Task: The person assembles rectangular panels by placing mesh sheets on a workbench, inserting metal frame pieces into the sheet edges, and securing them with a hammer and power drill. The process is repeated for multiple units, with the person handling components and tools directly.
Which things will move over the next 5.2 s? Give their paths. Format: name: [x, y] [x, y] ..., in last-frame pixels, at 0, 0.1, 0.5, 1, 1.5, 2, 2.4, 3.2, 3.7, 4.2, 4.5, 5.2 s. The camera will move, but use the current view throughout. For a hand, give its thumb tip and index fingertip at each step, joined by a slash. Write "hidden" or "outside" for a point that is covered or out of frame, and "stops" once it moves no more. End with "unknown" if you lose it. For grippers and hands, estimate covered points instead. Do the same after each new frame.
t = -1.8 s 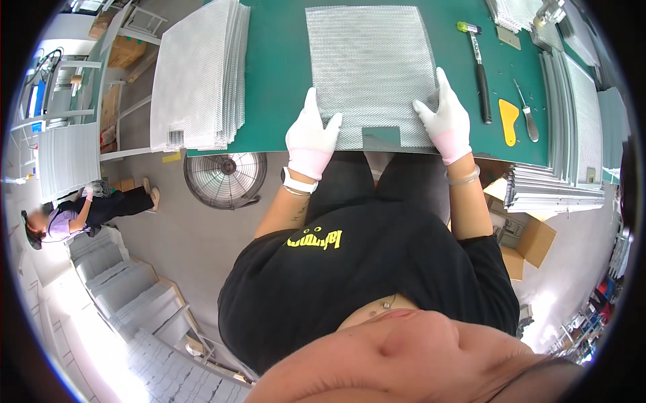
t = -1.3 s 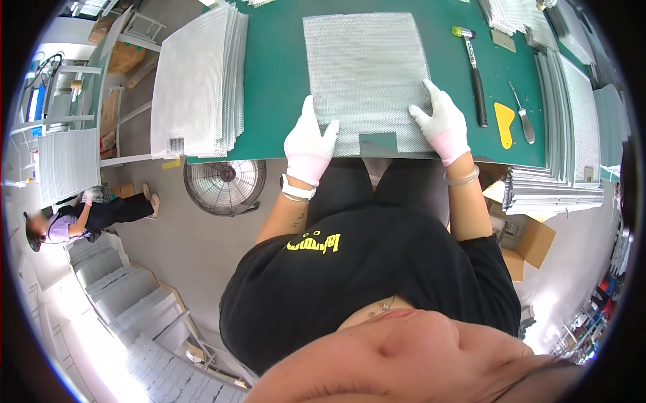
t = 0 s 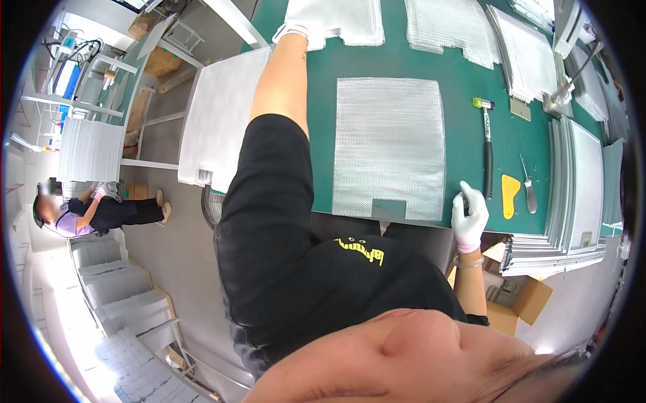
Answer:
notched metal mesh sheet: [335, 18] [335, 18] [333, 15] [333, 12] [324, 10] [337, 44] [407, 134] [390, 146] stops
notched metal mesh sheet: [525, 54] [525, 54] [525, 54] [525, 54] [525, 54] [525, 54] [525, 54] [525, 54] [525, 54] [525, 54] [529, 66] [532, 68]
left hand: [330, 19]/[320, 16] [330, 16]/[320, 14] [294, 11]/[284, 12] [297, 21]/[283, 11] outside [274, 72]/[283, 56] [350, 199]/[334, 173] [351, 184]/[332, 160] [351, 186]/[331, 162] [349, 181]/[343, 154] [331, 188]/[322, 159] [383, 212]/[398, 188]
right hand: [461, 197]/[464, 184] [460, 197]/[463, 185] [456, 194]/[459, 184] [457, 195]/[459, 184] [456, 194]/[458, 184] [468, 195]/[473, 180] [449, 190]/[490, 157] [430, 172]/[449, 147] [429, 171]/[445, 151] [522, 75]/[539, 77] [554, 65]/[566, 64] [541, 61]/[563, 68]

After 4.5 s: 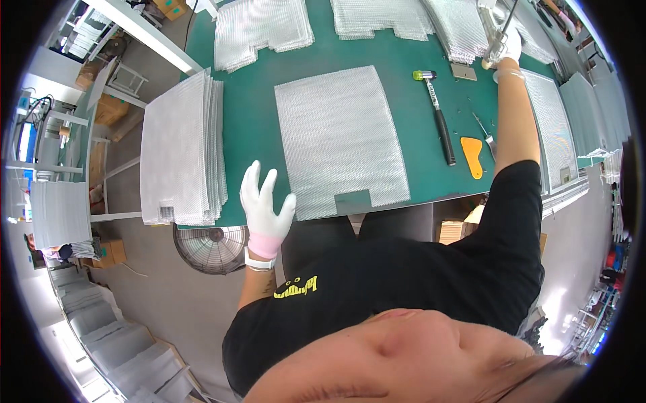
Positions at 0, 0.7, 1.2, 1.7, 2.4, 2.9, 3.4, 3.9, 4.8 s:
notched metal mesh sheet: [462, 25] [464, 25] [455, 30] [339, 121] [340, 141] [341, 142] [343, 139] [343, 156] [345, 154]
gray plastic latch: [463, 72] [463, 72] [463, 72] [463, 72] [463, 72] [463, 72] [463, 72] [466, 68] [362, 227]
left hand: [292, 196]/[274, 170] [348, 206]/[356, 178] [354, 189]/[353, 159] [311, 198]/[299, 164] [316, 181]/[296, 155] [315, 180]/[296, 154] [312, 180]/[295, 147] [323, 208]/[311, 179] [336, 218]/[346, 215]
right hand: [490, 21]/[503, 17] [476, 21]/[501, 23] [469, 67]/[503, 44] [409, 169]/[433, 122] [391, 157]/[410, 123] [390, 157]/[399, 132] [432, 99]/[437, 94] [470, 78]/[476, 68] [368, 224]/[356, 224]

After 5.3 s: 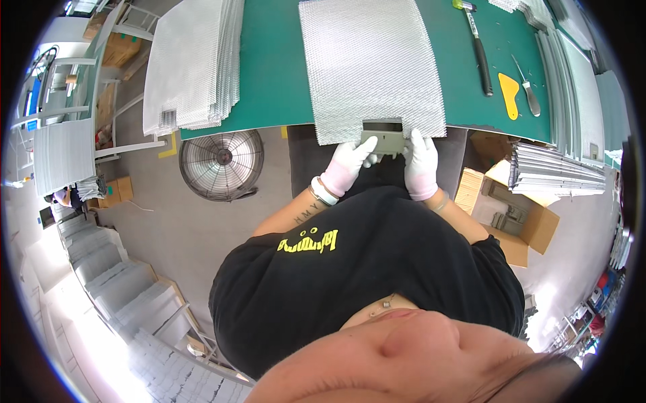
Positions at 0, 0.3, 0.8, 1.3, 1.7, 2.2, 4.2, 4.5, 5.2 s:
notched metal mesh sheet: [371, 66] [371, 66] [368, 68] [368, 67] [383, 82] [379, 90] [391, 46] stops
gray plastic latch: [383, 142] [381, 142] [380, 144] [382, 140] [416, 155] [420, 152] [396, 95] stops
aluminum frame strip: hidden hidden hidden hidden hidden hidden [473, 182] [414, 132] [446, 201]
left hand: [374, 136]/[381, 145] [369, 138]/[380, 143] [362, 141]/[377, 143] [366, 175]/[371, 160] [416, 126]/[429, 91] [417, 130]/[425, 96] [437, 171]/[446, 165] [266, 102]/[298, 90] [346, 170]/[324, 142]
right hand: [413, 130]/[405, 131] [411, 130]/[404, 137] [405, 130]/[401, 142] [386, 147]/[371, 148] [422, 144]/[405, 147] [429, 135]/[416, 135] [439, 180]/[428, 167] [521, 169]/[511, 157] [483, 44]/[469, 43]

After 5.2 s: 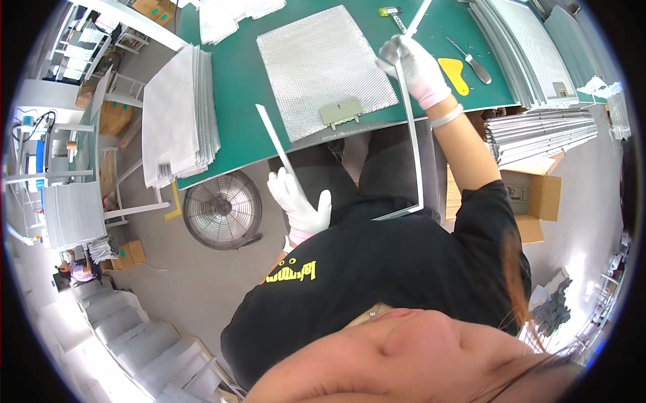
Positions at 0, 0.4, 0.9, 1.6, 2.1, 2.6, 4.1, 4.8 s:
notched metal mesh sheet: [325, 71] [346, 83] [336, 49] stops
gray plastic latch: [340, 112] [345, 132] [333, 87] [329, 83] stops
left hand: [321, 191]/[292, 169] [385, 127]/[404, 124] [386, 77]/[397, 78] [392, 79]/[389, 73] [391, 77]/[392, 68] [392, 77]/[393, 68] [379, 62]/[385, 64] [384, 70]/[389, 69]
right hand: [405, 37]/[394, 42] [405, 106]/[399, 93] [410, 111]/[399, 89] [403, 112]/[401, 91] [404, 112]/[401, 90] [403, 112]/[401, 93] stops

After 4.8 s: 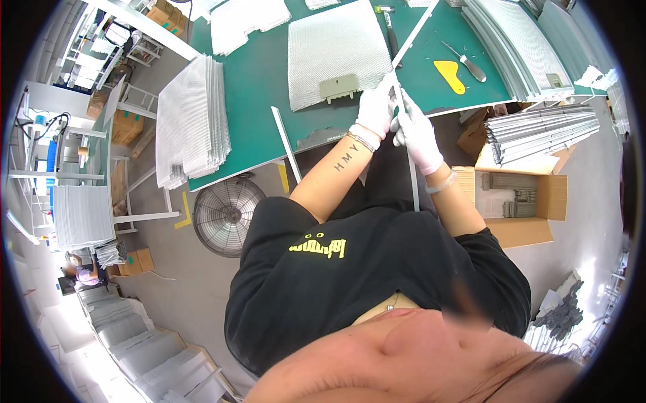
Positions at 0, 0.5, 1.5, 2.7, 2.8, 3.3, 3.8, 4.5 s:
notched metal mesh sheet: [338, 54] [333, 60] [290, 48] outside outside [270, 6] [261, 18] [299, 67]
gray plastic latch: [339, 87] [342, 97] [320, 120] [279, 43] [280, 46] [303, 79] [288, 81] [312, 111]
aluminum frame strip: [414, 184] [425, 180] [414, 184] [298, 115] [299, 114] [312, 115] [293, 107] [313, 114]
left hand: [386, 75]/[391, 74] [377, 117]/[392, 112] [257, 154]/[235, 133] [216, 85]/[209, 108] [219, 87]/[210, 110] [259, 101]/[255, 90] [216, 77]/[212, 81] [261, 115]/[255, 106]
right hand: [400, 111]/[399, 93] [379, 79]/[387, 87] [388, 88]/[384, 86] [352, 13]/[380, 26] [354, 15]/[380, 28] [353, 59]/[349, 44] [353, 14]/[367, 23] [361, 66]/[357, 52]

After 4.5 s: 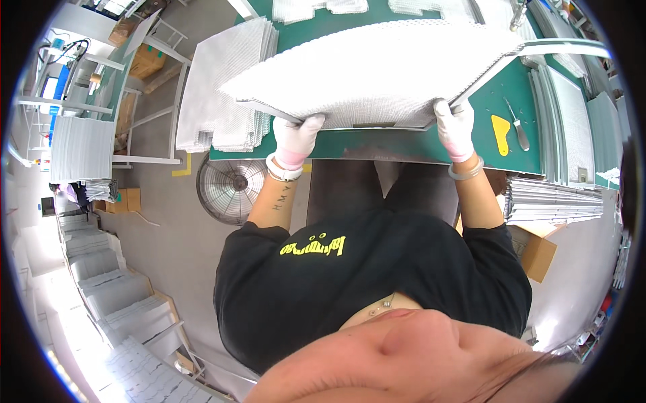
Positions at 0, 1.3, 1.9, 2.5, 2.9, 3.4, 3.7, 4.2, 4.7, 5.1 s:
notched metal mesh sheet: [376, 76] [381, 81] [393, 210] [389, 159] [388, 181] [389, 209] [387, 202] [389, 206] [384, 137] [372, 108]
left hand: [321, 111]/[316, 98] [293, 84]/[289, 69] [340, 169]/[356, 146] [323, 195]/[286, 182] [315, 221]/[308, 211] [335, 157]/[344, 144] [313, 134]/[321, 131] [356, 132]/[359, 132] [334, 161]/[331, 115] [304, 114]/[304, 101]
right hand: [434, 98]/[434, 81] [487, 62]/[487, 56] [483, 245]/[493, 229] [502, 172]/[499, 156] [502, 211]/[502, 196] [484, 230]/[492, 209] [484, 235]/[493, 214] [478, 241]/[491, 218] [519, 140]/[496, 130] [507, 123]/[489, 114]

